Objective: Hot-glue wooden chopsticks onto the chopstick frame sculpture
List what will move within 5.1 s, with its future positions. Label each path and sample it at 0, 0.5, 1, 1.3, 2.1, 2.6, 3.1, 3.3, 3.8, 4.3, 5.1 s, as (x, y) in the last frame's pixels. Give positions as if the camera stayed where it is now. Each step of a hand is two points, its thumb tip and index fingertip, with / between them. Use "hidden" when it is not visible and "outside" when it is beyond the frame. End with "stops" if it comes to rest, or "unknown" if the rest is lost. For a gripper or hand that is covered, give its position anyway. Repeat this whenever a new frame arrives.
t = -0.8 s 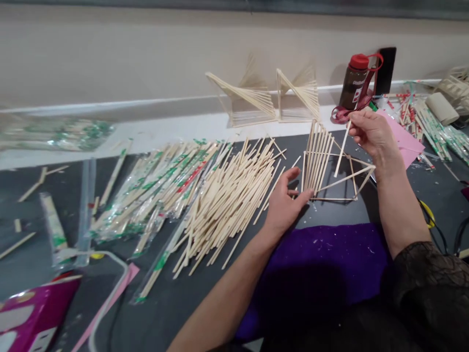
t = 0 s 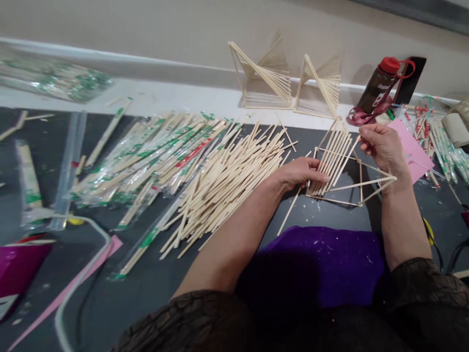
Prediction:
single wooden chopstick: (346, 161) (347, 163) (346, 165) (345, 165) (343, 166) (343, 165) (343, 164) (342, 164) (341, 165) (346, 164) (373, 130)
left hand: (330, 182)/(327, 177) (335, 179)/(331, 175) (335, 178)/(332, 171) (336, 177)/(334, 168) (341, 179)/(339, 172) (342, 183)/(339, 173) (341, 183)/(339, 172) (342, 183)/(339, 172) (340, 183)/(339, 172) (341, 181)/(340, 172) (281, 231)/(288, 221)
right hand: (357, 130)/(361, 131) (358, 133)/(361, 133) (357, 135)/(360, 131) (355, 135)/(360, 132) (353, 139)/(358, 133) (354, 138)/(358, 132) (353, 135)/(355, 135) (354, 134)/(354, 136) (353, 139)/(354, 138) (357, 139)/(358, 136) (396, 122)/(400, 117)

